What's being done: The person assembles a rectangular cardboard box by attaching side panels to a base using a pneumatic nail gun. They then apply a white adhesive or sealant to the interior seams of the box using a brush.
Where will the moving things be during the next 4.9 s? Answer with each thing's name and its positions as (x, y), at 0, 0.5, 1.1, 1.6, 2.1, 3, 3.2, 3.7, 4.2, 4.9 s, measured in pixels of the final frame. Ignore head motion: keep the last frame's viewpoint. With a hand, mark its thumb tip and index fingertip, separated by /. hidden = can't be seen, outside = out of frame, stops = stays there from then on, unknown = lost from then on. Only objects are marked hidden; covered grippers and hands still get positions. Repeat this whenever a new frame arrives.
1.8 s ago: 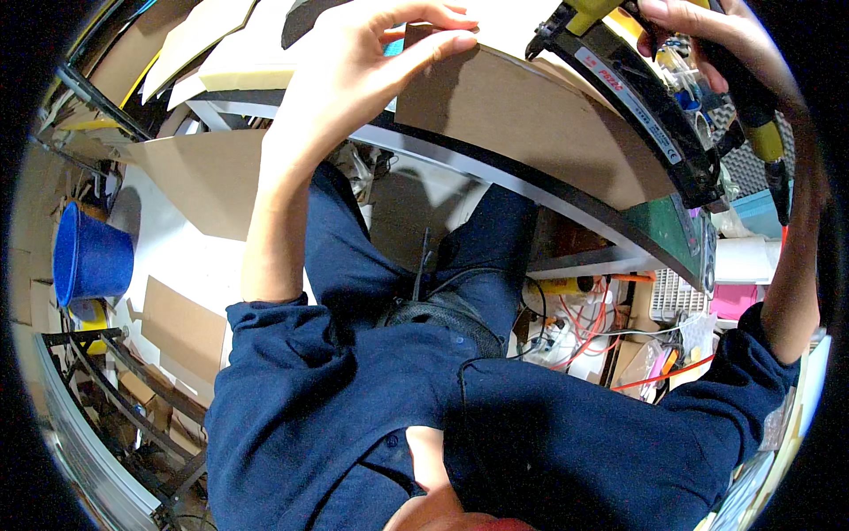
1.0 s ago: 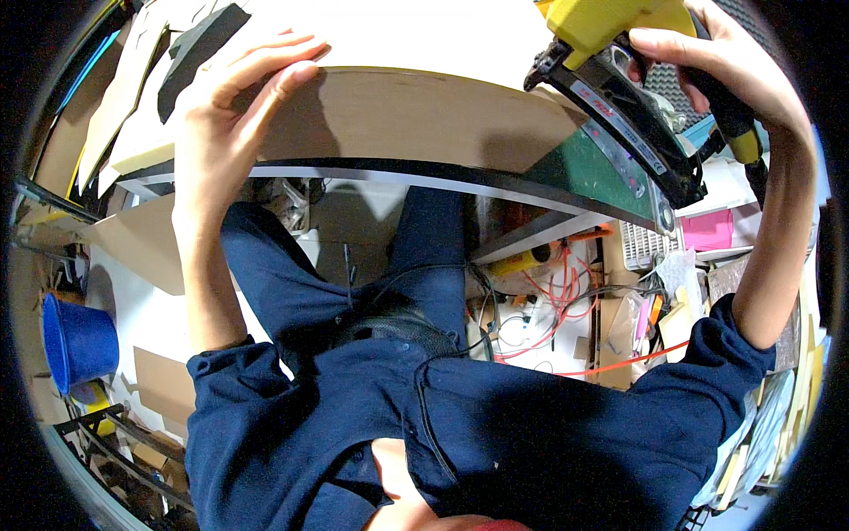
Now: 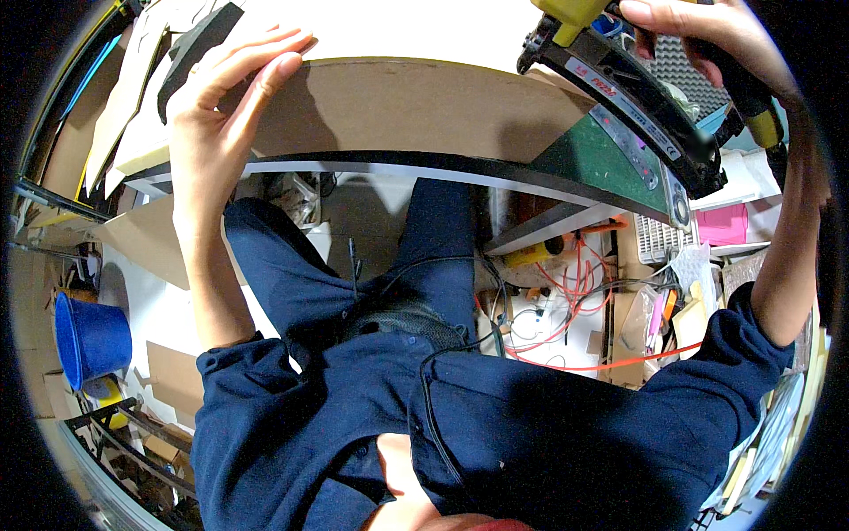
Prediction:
tan rectangular cardboard box: (405, 66) (410, 62) (414, 52) (410, 57) (380, 67) (361, 142) (383, 114) (371, 106) (409, 121) (366, 67)
yellow and black pneumatic nail gun: (647, 60) (718, 105) (614, 148) (606, 158) (628, 185) stops
left hand: (294, 64)/(302, 41) (253, 54)/(268, 22) (213, 69)/(230, 55) (214, 90)/(239, 78) (199, 220)/(201, 152) outside outside outside (527, 22)/(487, 1) outside
right hand: (620, 3)/(654, 48) (721, 78)/(724, 98) (589, 148)/(606, 120) (582, 156)/(602, 122) (608, 96)/(548, 72) (516, 277)/(470, 247) (449, 304)/(440, 246) (359, 268)/(335, 239) (312, 265)/(296, 257) (327, 210)/(315, 208)

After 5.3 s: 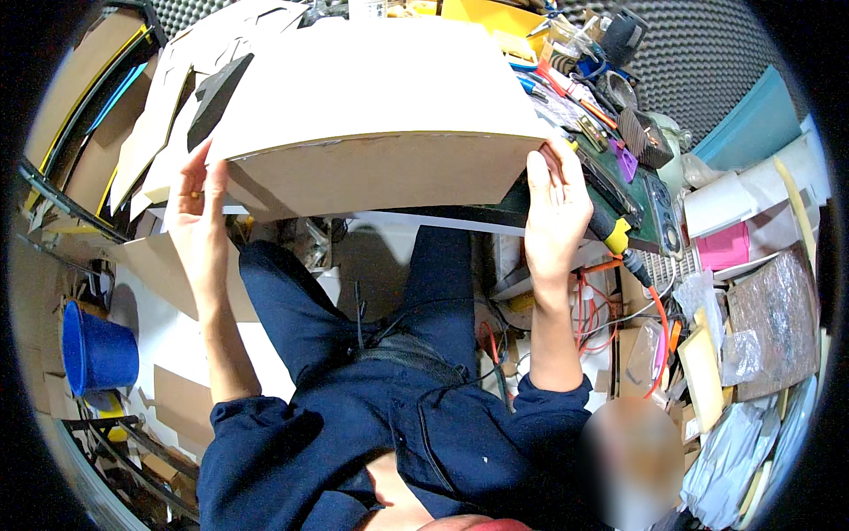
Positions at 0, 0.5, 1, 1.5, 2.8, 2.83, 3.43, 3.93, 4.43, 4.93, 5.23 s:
tan rectangular cardboard box: (381, 117) (376, 113) (364, 110) (362, 103) (360, 103) (361, 103) (390, 108) (362, 114) (371, 104) (364, 107) (360, 105)
left hand: (213, 162)/(204, 140) (241, 154)/(235, 137) (246, 157)/(239, 141) (251, 162)/(242, 138) (251, 159)/(242, 142) (250, 159)/(243, 142) (223, 158)/(220, 148) (225, 155)/(228, 147) (293, 144)/(262, 114) (256, 159)/(244, 136) (253, 164)/(243, 146)
right hand: (542, 156)/(547, 131) (552, 133)/(553, 119) (570, 122)/(562, 125) (569, 120)/(564, 131) (564, 120)/(563, 132) (564, 120)/(563, 133) (560, 111)/(548, 121) (565, 118)/(560, 124) (578, 118)/(575, 128) stops

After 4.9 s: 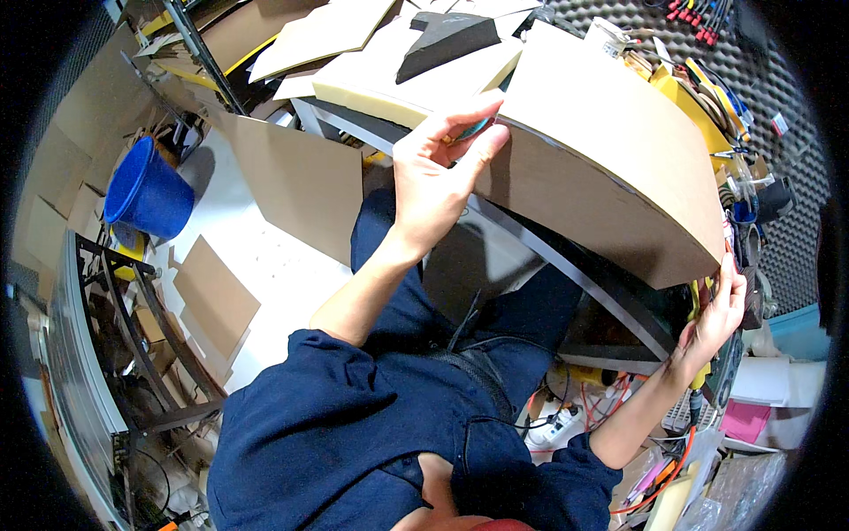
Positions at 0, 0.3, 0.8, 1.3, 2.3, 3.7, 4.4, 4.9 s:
tan rectangular cardboard box: (608, 157) (606, 154) (621, 174) (628, 181) (596, 155) (578, 164) (575, 166) (572, 169)
yellow and black pneumatic nail gun: (700, 303) (700, 303) (700, 303) (700, 303) (701, 317) (676, 112) stops
left hand: (504, 139)/(498, 106) (498, 140)/(494, 115) (464, 118)/(463, 107) (479, 113)/(488, 94) (507, 135)/(525, 112) (514, 129)/(530, 109) (510, 124)/(530, 109) (506, 125)/(527, 108)
right hand: (731, 260)/(722, 272) (732, 262)/(723, 273) (729, 270)/(717, 263) (725, 270)/(720, 269) (690, 330)/(713, 299) (653, 66)/(679, 63) (646, 50)/(676, 59) (647, 62)/(679, 73)

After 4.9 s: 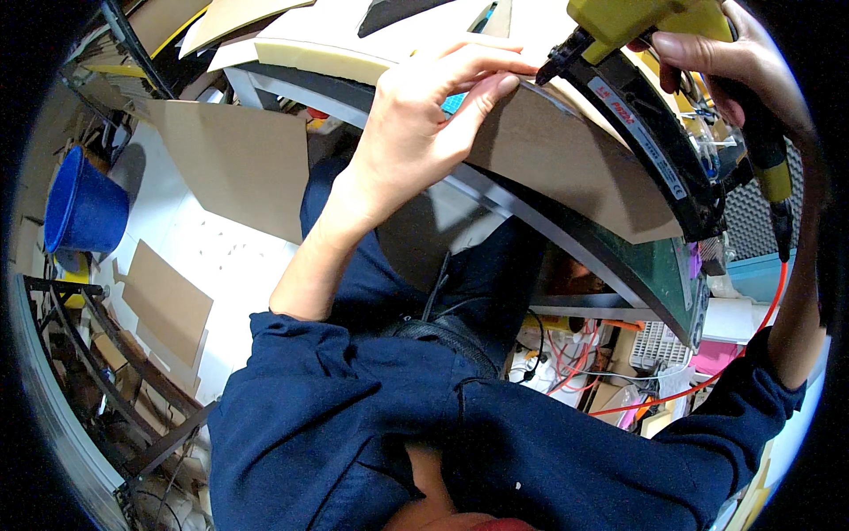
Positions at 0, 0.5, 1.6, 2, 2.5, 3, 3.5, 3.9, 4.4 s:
tan rectangular cardboard box: (573, 130) (589, 111) (605, 124) (604, 129) (604, 129) (604, 128) (602, 121) (594, 124) (592, 126)
yellow and black pneumatic nail gun: (679, 86) (770, 187) (755, 247) (754, 246) (757, 239) (752, 219) (743, 176) (732, 162) (729, 158)
left hand: (501, 81)/(525, 64) (452, 32)/(475, 20) (659, 187)/(674, 175) (661, 190)/(675, 176) (663, 191)/(675, 178) (646, 184)/(665, 157) (593, 118)/(598, 90) (595, 118)/(603, 93) (606, 121)/(605, 93)
right hand: (657, 37)/(675, 48) (781, 164)/(783, 187) (751, 224)/(749, 227) (752, 221)/(748, 226) (750, 222)/(747, 217) (757, 209)/(753, 195) (731, 147)/(726, 145) (716, 137)/(716, 144) (715, 131)/(724, 148)

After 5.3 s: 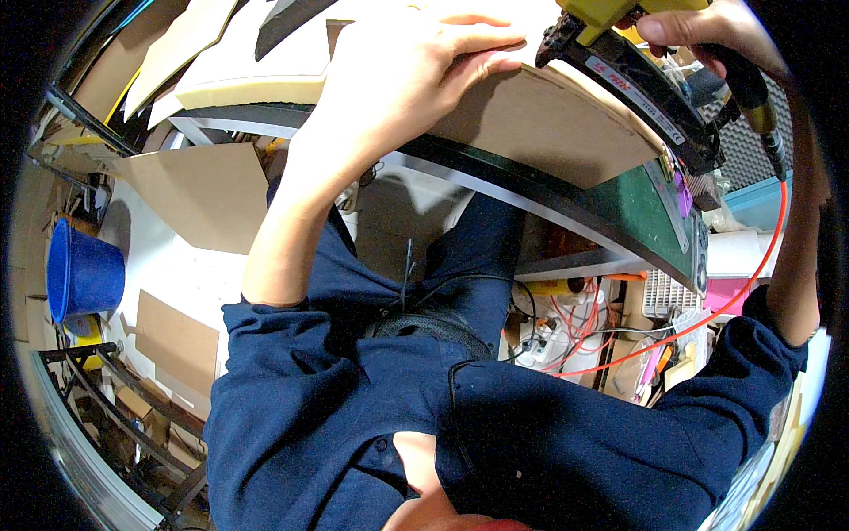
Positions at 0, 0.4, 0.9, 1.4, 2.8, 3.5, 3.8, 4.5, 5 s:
tan rectangular cardboard box: (501, 77) (485, 60) (464, 58) (453, 62) (507, 68) (506, 69) (505, 70) (496, 55) (496, 49)
yellow and black pneumatic nail gun: (657, 56) (647, 33) outside outside (714, 118) (718, 122) (715, 119) (678, 214) (649, 216)
left hand: (519, 70)/(527, 37) (439, 47)/outside (416, 37)/(422, 5) (410, 29)/outside (383, 31)/(400, 2) unknown
right hand: (642, 37)/(671, 48) (607, 10)/(630, 17) outside outside (707, 112)/(712, 115) (706, 110)/(704, 96) (707, 104)/(706, 99) (668, 212)/(685, 188) (637, 225)/(664, 186)

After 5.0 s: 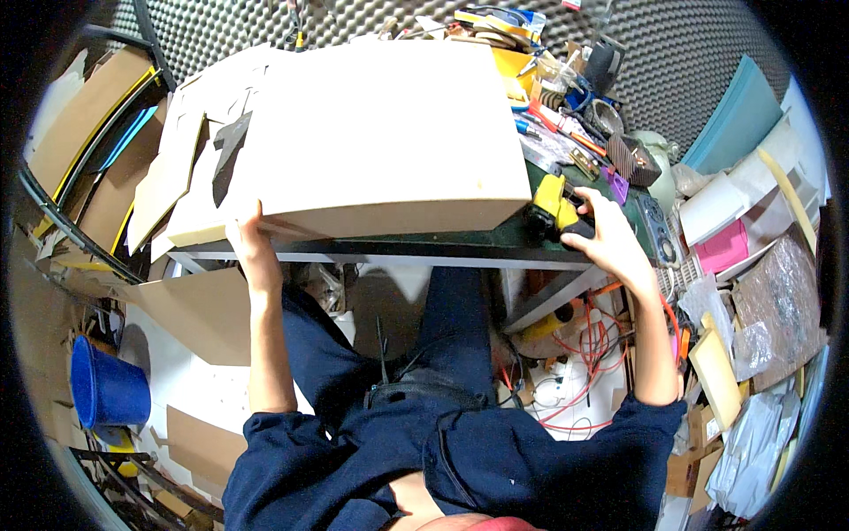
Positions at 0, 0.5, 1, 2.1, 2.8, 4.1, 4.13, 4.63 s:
tan rectangular cardboard box: (385, 143) (386, 162) (411, 195) (406, 182) (398, 178) (378, 187) (377, 189) (352, 196)
yellow and black pneumatic nail gun: (577, 223) (597, 232) (597, 232) (597, 232) (597, 232) (597, 232) (597, 232) (592, 218)
left hand: (245, 209)/(255, 194) (254, 272)/(238, 244) (254, 70)/(278, 65) (412, 215)/(422, 198) (305, 213)/(307, 191) (358, 223)/(318, 187) (358, 220)/(315, 188) (289, 212)/(312, 188)
right hand: (568, 237)/(580, 189) (587, 116)/(525, 97) (522, 348)/(501, 292) (525, 198)/(513, 188) (537, 190)/(520, 175) (435, 294)/(426, 293) (461, 284)/(453, 282) (576, 224)/(580, 190)

